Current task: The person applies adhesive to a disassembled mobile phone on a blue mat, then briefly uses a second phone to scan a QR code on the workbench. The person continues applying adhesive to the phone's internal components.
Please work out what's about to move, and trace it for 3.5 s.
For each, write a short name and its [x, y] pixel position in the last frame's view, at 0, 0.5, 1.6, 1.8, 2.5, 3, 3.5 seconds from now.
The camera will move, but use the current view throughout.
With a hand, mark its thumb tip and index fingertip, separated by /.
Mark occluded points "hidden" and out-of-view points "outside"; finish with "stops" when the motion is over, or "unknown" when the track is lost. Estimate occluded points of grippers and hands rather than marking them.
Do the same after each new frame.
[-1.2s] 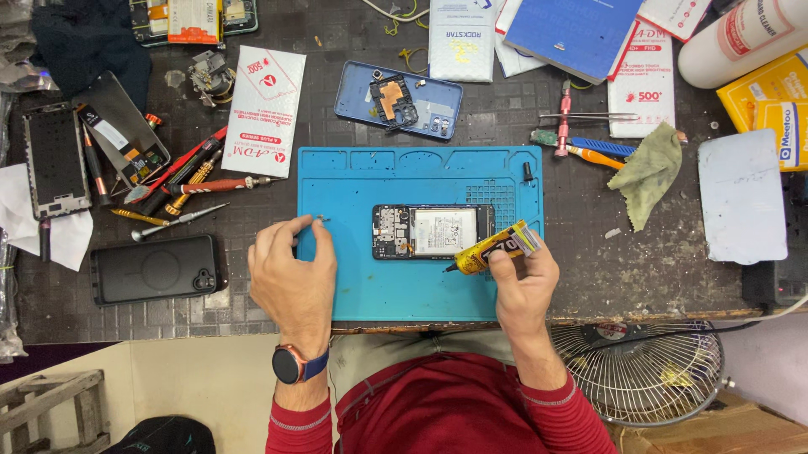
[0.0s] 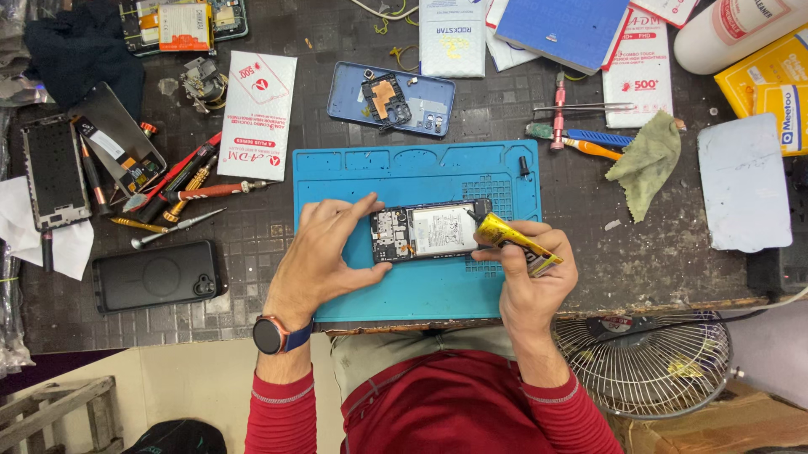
disassembled phone with exposed battery: [431, 231] [441, 225] [440, 213] [438, 211] [440, 210] [441, 234] [424, 258]
yellow adhesive tube: [515, 245] [460, 283] [598, 221] [584, 204] stops
metal tweezers: [586, 107] [586, 107] [586, 107] [586, 107] [634, 117] [519, 230] [415, 333]
left hand: [382, 269]/[373, 195] [388, 264]/[371, 197] [387, 240]/[371, 216] [385, 233]/[367, 218] [371, 233]/[369, 221] [375, 233]/[370, 219] [402, 221]/[401, 198]
right hand: [511, 244]/[517, 239] [463, 279]/[470, 269] [615, 210]/[618, 192] [620, 175]/[624, 147] [614, 138]/[615, 134] [506, 236]/[502, 230] [444, 307]/[436, 305]

